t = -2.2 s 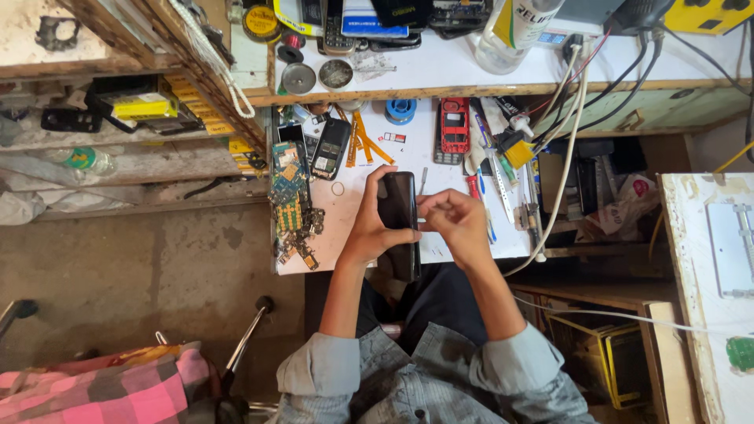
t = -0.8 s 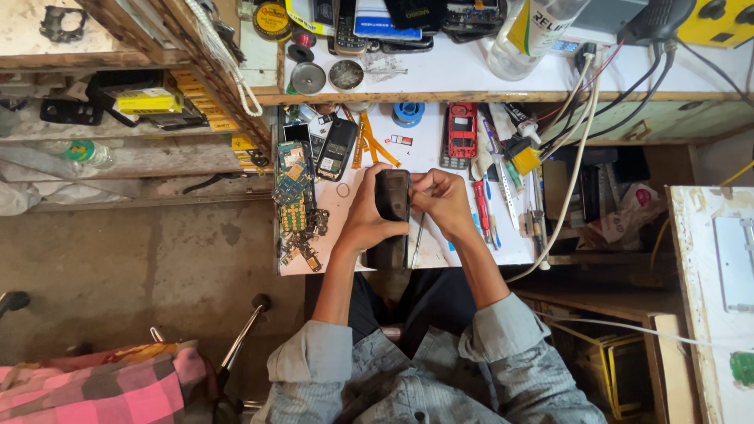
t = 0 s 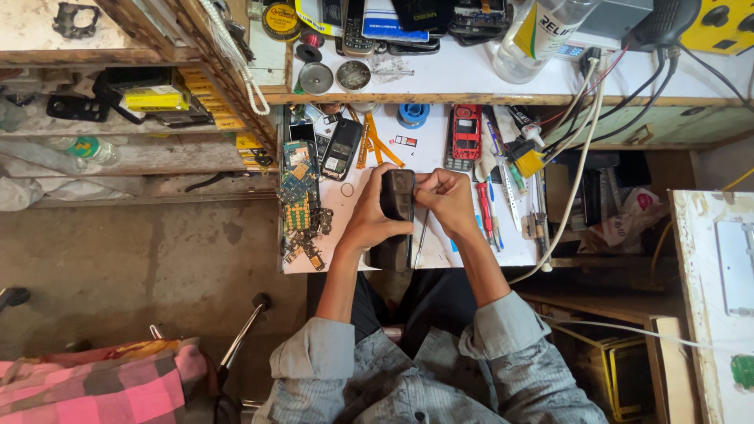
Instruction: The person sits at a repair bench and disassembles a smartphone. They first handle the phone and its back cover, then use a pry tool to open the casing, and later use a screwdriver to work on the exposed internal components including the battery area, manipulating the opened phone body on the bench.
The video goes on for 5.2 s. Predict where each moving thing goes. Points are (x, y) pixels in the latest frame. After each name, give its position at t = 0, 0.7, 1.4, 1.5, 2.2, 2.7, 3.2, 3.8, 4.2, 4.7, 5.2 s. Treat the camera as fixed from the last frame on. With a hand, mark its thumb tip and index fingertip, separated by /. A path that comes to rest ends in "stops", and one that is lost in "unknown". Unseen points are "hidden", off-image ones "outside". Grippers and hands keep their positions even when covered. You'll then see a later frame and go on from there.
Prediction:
smartphone body with battery: (396, 219) (397, 220) (395, 221) (394, 218) (388, 206) (368, 211) (361, 215) (362, 220) (370, 222) (375, 223) (378, 224)
black smartphone back cover: (406, 219) (408, 220) (406, 220) (404, 218) (401, 205) (396, 204) (394, 206) (396, 207) (407, 207) (413, 205) (411, 197)
left hand: (412, 227)/(396, 167) (411, 229)/(400, 168) (407, 231)/(406, 167) (406, 228)/(401, 166) (408, 207)/(378, 152) (367, 209)/(357, 153) (360, 198)/(359, 158) (346, 209)/(352, 155) (347, 209)/(357, 161) (369, 201)/(365, 172) (379, 208)/(377, 189)
right hand: (409, 185)/(415, 187) (418, 176)/(426, 178) (422, 172)/(422, 170) (421, 170)/(418, 162) (416, 215)/(382, 213) (423, 212)/(387, 210) (421, 215)/(385, 211) (422, 222)/(398, 212) (434, 222)/(409, 214) (440, 218)/(422, 202) (423, 227)/(425, 221)

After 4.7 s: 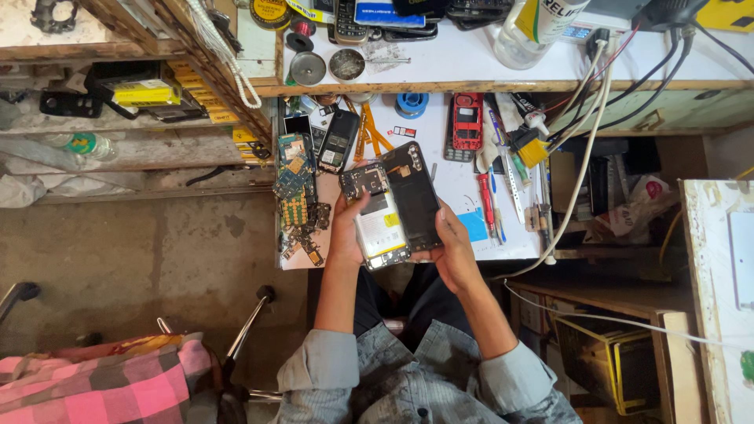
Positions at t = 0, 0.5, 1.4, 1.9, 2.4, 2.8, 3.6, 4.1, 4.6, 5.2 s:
smartphone body with battery: (376, 216) (378, 216) (383, 214) (381, 213) (377, 214) (381, 214) (386, 214) (389, 214) (396, 215) (396, 216)
black smartphone back cover: (413, 197) (412, 188) (414, 188) (409, 180) (405, 178) (409, 181) (413, 183) (420, 186) stops
red screwdriver: (487, 201) (487, 201) (487, 201) (487, 201) (487, 201) (485, 191) (518, 167) (452, 162) (436, 177) (442, 209)
thin metal pry tool: (434, 174) hidden hidden hidden (431, 227) (416, 168) stops
left hand: (369, 194)/(364, 164) (380, 200)/(378, 181) (377, 192)/(376, 175) (366, 191)/(379, 178) (360, 198)/(369, 181) (366, 198)/(375, 181) (373, 197)/(383, 183) (384, 208)/(384, 187) (394, 215)/(396, 188) (393, 213)/(394, 189)
right hand: (442, 210)/(423, 194) (425, 219)/(427, 213) (420, 233)/(435, 211) (426, 213)/(442, 195) (435, 238)/(447, 233) (473, 208)/(472, 199) (515, 173)/(523, 172) (453, 161)/(473, 139) (438, 176)/(453, 160) (463, 194)/(462, 175)

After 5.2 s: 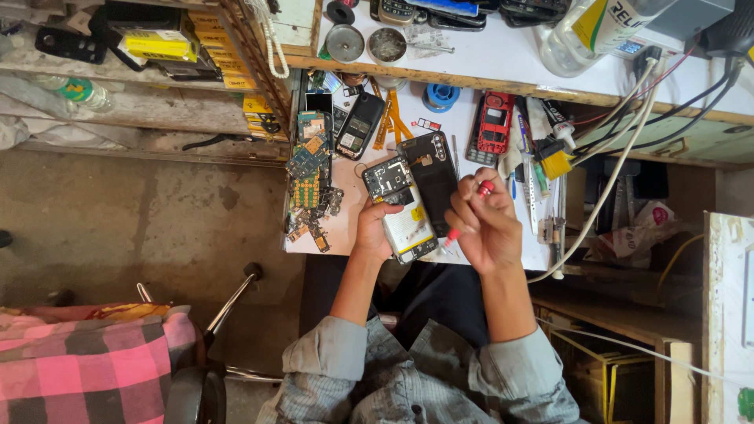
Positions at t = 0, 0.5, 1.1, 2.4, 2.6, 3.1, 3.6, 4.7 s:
red screwdriver: (469, 212) (503, 289) (509, 298) (453, 183) (449, 185) (435, 187) (429, 183) (426, 176)
right hand: (480, 198)/(481, 178) (553, 285)/(544, 255) (574, 299)/(557, 267) (470, 177)/(477, 179) (462, 178)/(471, 180) (441, 181)/(444, 180) (426, 180)/(437, 187) (433, 182)/(427, 163)

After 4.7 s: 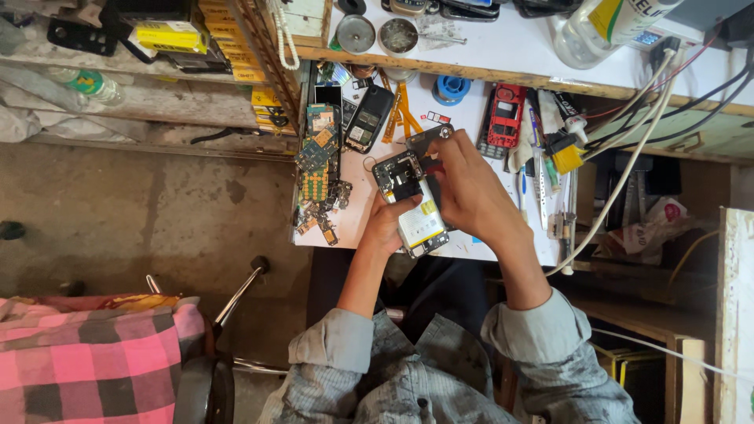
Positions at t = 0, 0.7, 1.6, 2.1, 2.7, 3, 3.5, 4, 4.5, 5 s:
smartphone body with battery: (410, 204) (411, 203) (411, 203) (410, 202) (409, 204) (410, 202) (408, 205) (398, 208) (390, 209) (406, 209)
black smartphone back cover: (434, 168) (439, 171) (440, 170) (441, 176) (440, 177) (443, 176) (443, 179) (432, 181) (421, 180) (436, 180)
red screwdriver: (435, 170) (439, 169) (444, 170) (451, 171) (453, 170) (476, 161) (505, 146) (508, 126) (524, 131) (526, 162)
left hand: (420, 199)/(420, 176) (421, 198)/(420, 177) (421, 199)/(420, 178) (420, 197)/(419, 177) (420, 197)/(418, 177) (420, 195)/(415, 175) (417, 198)/(413, 177) (406, 200)/(400, 179) (398, 202)/(392, 181) (416, 200)/(413, 179)
right hand: (442, 176)/(436, 157) (440, 163)/(439, 146) (439, 158)/(455, 155) (442, 169)/(447, 149) (447, 170)/(458, 146) (466, 155)/(502, 131) (510, 123)/(525, 110) (520, 99)/(513, 109) (537, 110)/(530, 118) (543, 141)/(535, 148)

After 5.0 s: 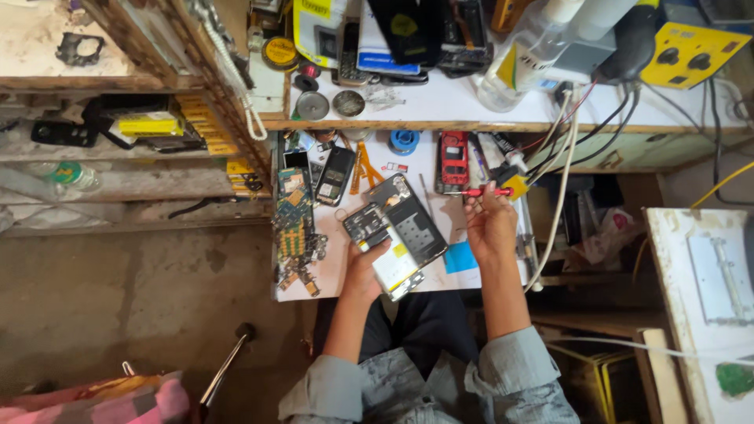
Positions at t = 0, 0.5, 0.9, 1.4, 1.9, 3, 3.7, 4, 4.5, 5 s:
smartphone body with battery: (383, 251) (402, 251) (398, 241) (392, 239) stops
black smartphone back cover: (406, 220) (423, 222) (419, 210) (411, 207) (408, 206) (411, 206) (413, 207) (412, 207) stops
red screwdriver: (483, 193) (479, 192) (480, 189) (466, 182) (464, 183) (463, 178) (473, 178) (446, 187) (409, 206) (404, 209)
left hand: (391, 241)/(386, 223) (411, 237)/(406, 219) (406, 226)/(397, 205) (399, 225)/(395, 210) (397, 224)/(390, 207) (399, 223)/(394, 208) (398, 227)/(394, 213) (398, 230)/(394, 215) stops
right hand: (493, 173)/(488, 180) (492, 164)/(479, 172) (486, 169)/(471, 171) (468, 164)/(457, 163) (474, 167)/(463, 165) (473, 164)/(463, 157) (483, 162)/(472, 172) (441, 180)/(439, 187) (400, 215)/(396, 203) (397, 217)/(394, 206)

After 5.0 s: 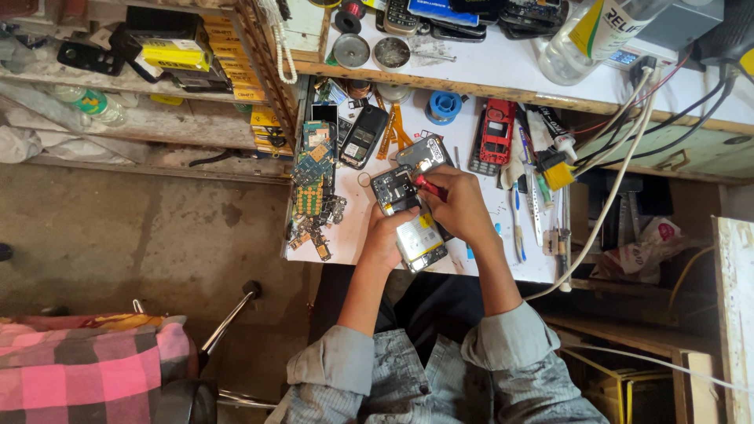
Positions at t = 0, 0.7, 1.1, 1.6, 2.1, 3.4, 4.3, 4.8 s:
smartphone body with battery: (409, 218) (408, 220) (409, 219) (409, 219) (408, 219) (404, 217) (394, 218) (389, 221)
black smartphone back cover: (434, 185) (433, 186) (435, 188) (435, 187) (435, 188) (453, 177) (462, 216) (434, 210)
red screwdriver: (430, 186) (425, 179) (453, 178) (459, 182) (458, 182) (498, 186) (506, 212) (462, 192)
left hand: (416, 210)/(415, 194) (416, 212)/(417, 192) (417, 212)/(414, 195) (417, 211)/(413, 194) (416, 211)/(414, 194) (409, 211)/(412, 178) (385, 211)/(395, 177) (382, 215)/(388, 174)
right hand: (421, 194)/(420, 181) (422, 191)/(420, 178) (444, 185)/(448, 171) (451, 189)/(455, 179) (449, 190)/(449, 178) (477, 190)/(481, 185) (489, 219)/(489, 217) (457, 202)/(453, 184)

